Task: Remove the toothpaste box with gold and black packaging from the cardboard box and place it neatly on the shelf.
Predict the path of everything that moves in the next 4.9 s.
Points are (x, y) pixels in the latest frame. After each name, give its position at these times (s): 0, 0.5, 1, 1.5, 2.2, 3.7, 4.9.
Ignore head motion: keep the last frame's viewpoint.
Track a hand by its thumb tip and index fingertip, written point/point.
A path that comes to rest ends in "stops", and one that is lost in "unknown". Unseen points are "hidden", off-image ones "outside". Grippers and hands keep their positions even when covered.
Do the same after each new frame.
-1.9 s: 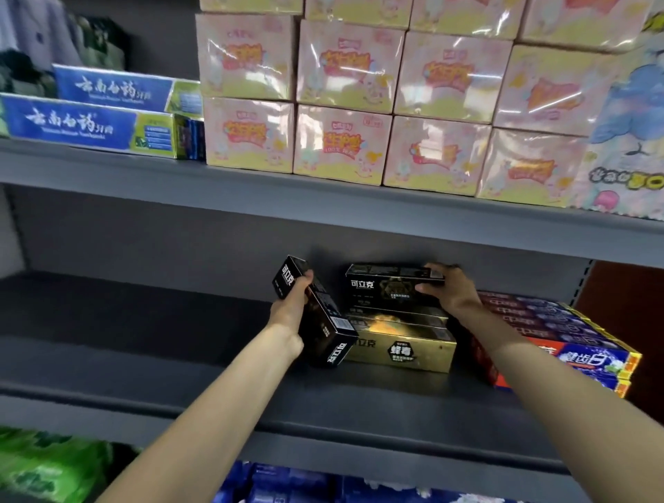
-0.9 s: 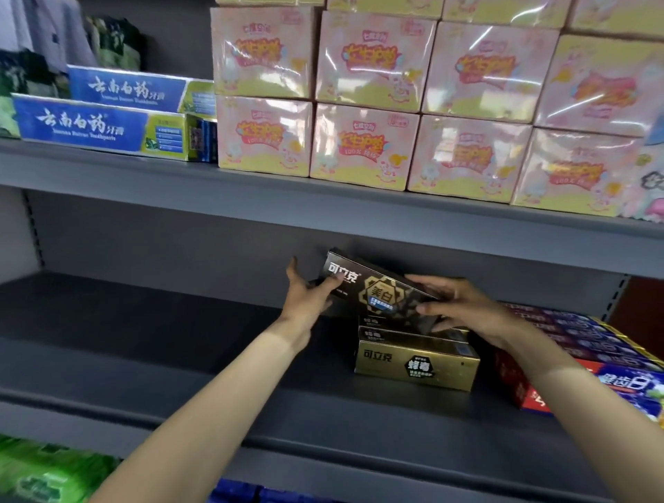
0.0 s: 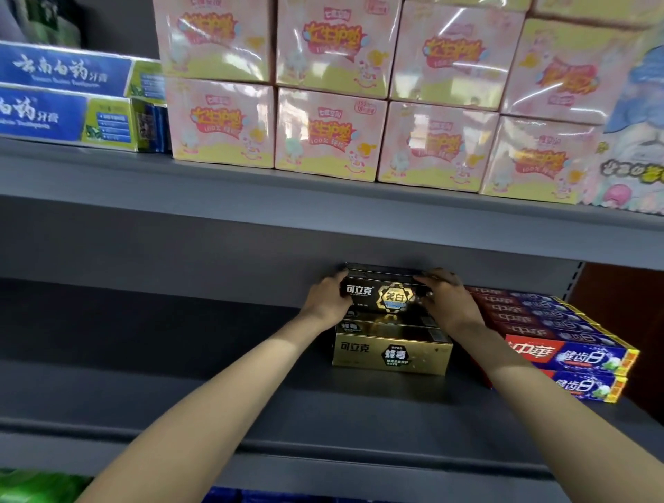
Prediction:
gold toothpaste box: hidden hidden hidden hidden hidden outside (414, 348)
black toothpaste box: hidden hidden hidden hidden hidden outside (529, 335)
left hand: (348, 294)/(349, 265) (315, 322)/(323, 298) outside unknown
right hand: (424, 297)/(415, 272) (359, 333)/(345, 315) outside unknown

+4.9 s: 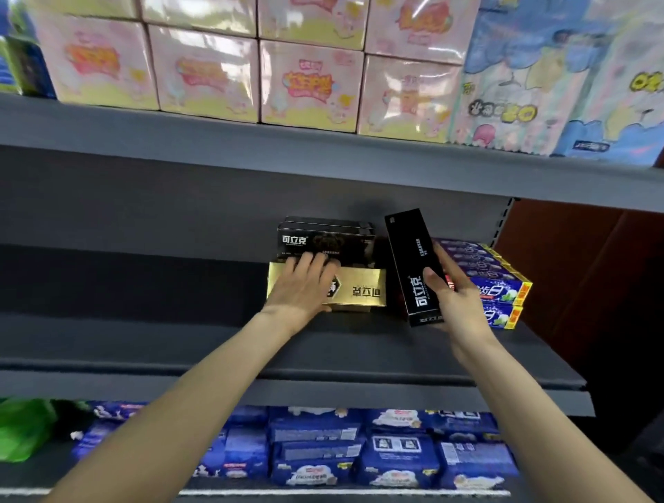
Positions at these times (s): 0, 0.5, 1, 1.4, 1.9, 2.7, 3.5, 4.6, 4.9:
gold toothpaste box: (328, 285) (325, 269) (311, 285) (294, 287) (319, 298) (315, 306) stops
black toothpaste box: (415, 267) (397, 262) (376, 267) (374, 266) (367, 271) (315, 255) (294, 237) (324, 254) (316, 253)
left hand: (325, 309)/(329, 261) (328, 293)/(313, 247) (312, 258)/(303, 271) (302, 262)/(290, 283) (303, 277)/(300, 298) (310, 246)/(286, 224) (303, 240)/(297, 232) (296, 249)/(291, 221) (282, 251)/(284, 226)
right hand: (418, 267)/(430, 240) (403, 264)/(414, 239) (387, 271)/(395, 242) (385, 272)/(392, 239) (379, 275)/(385, 244) (335, 270)/(341, 243) (317, 242)/(324, 230) (364, 251)/(366, 234) (351, 261)/(356, 237)

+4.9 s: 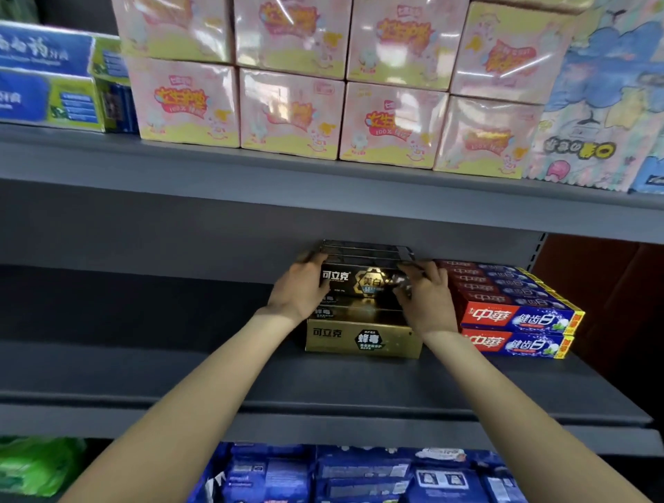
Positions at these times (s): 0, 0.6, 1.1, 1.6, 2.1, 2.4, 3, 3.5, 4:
black toothpaste box: (365, 279) (372, 267) stops
gold toothpaste box: hidden hidden hidden hidden outside hidden outside outside (226, 429)
left hand: (330, 277)/(330, 251) (191, 371)/(202, 367) outside unknown
right hand: (398, 286)/(402, 262) (234, 377)/(232, 365) outside outside outside outside outside outside (344, 429)/(357, 432)

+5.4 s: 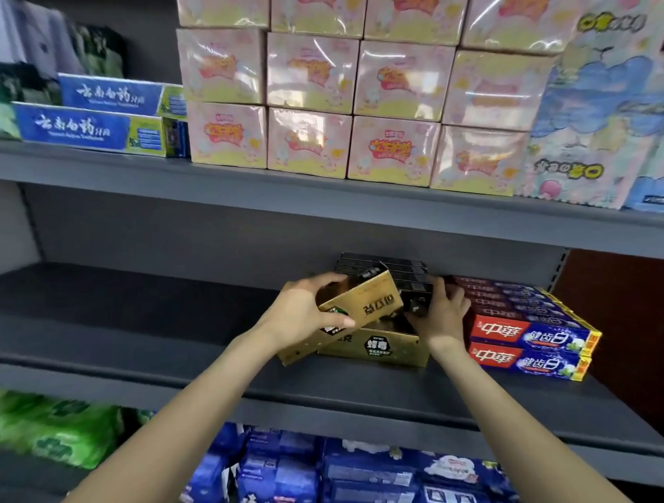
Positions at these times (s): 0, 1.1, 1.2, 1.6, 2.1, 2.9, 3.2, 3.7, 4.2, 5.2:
gold toothpaste box: (342, 313) (367, 316) (363, 314) (366, 310) (355, 313) (362, 329) (349, 316) (339, 350) (379, 345) (357, 356)
black toothpaste box: (411, 294) (382, 297) stops
left hand: (353, 320)/(347, 273) (338, 305)/(319, 285) (334, 301)/(322, 293) (319, 298)/(319, 293) (340, 293)/(338, 296) (321, 319)/(308, 301) (334, 304)/(315, 299) (375, 329)/(375, 296) (355, 353)/(358, 311) (330, 337)/(335, 320)
right hand: (405, 307)/(428, 279) (420, 304)/(425, 298) (416, 297)/(424, 296) (422, 300)/(412, 299) (394, 321)/(382, 326) (399, 355)/(406, 305) (376, 342)/(383, 320) (377, 335)/(399, 272) (405, 353)/(421, 316) (362, 364)/(368, 327)

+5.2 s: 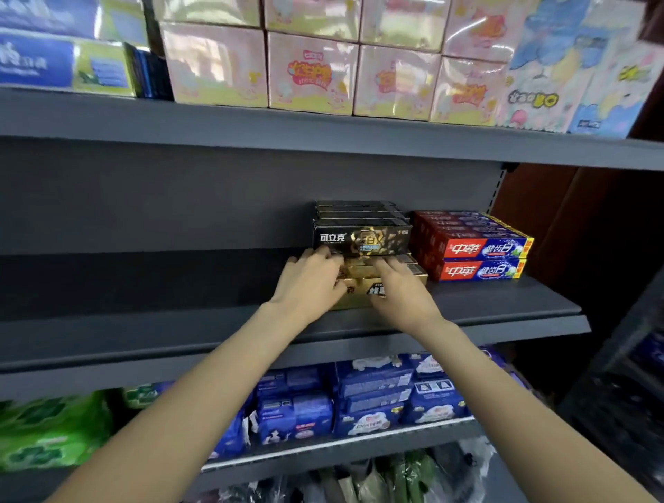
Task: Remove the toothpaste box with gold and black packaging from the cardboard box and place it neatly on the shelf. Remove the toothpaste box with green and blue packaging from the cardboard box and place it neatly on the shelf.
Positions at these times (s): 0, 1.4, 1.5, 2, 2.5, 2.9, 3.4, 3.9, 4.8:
green and blue toothpaste box: hidden outside outside outside hidden outside outside (75, 296) (114, 270)
green and blue toothpaste box: hidden outside outside outside hidden outside (16, 309) (175, 273) (242, 244)
right hand: (371, 293)/(369, 261) outside outside outside outside outside (7, 391)/outside (174, 225)/(187, 223) (274, 239)/(280, 227)

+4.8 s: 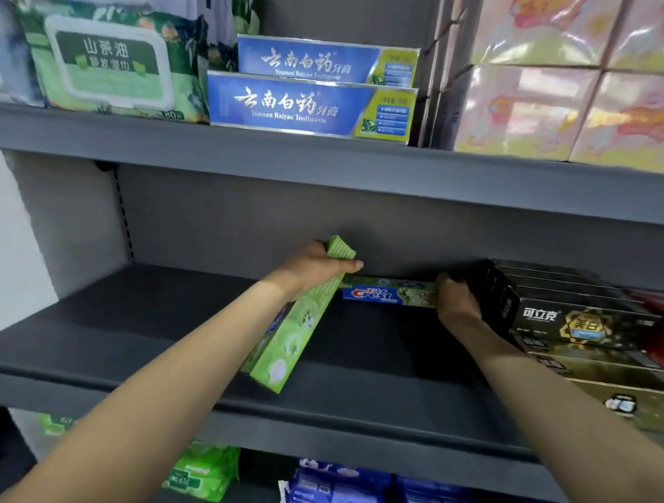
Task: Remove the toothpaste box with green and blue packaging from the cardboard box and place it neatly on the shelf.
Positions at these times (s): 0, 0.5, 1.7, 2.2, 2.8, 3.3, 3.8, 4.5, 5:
green and blue toothpaste box: (301, 314) (342, 306) (394, 304) stops
left hand: (367, 266)/(349, 257) (336, 247)/(336, 256) (364, 294)/(353, 292) (358, 291)/(357, 280) (179, 428)/(189, 415) outside outside outside outside
right hand: (436, 296)/(441, 282) (391, 271)/(406, 265) (424, 297)/(414, 283) (399, 306)/(402, 287) (230, 432)/(212, 408) outside outside outside outside

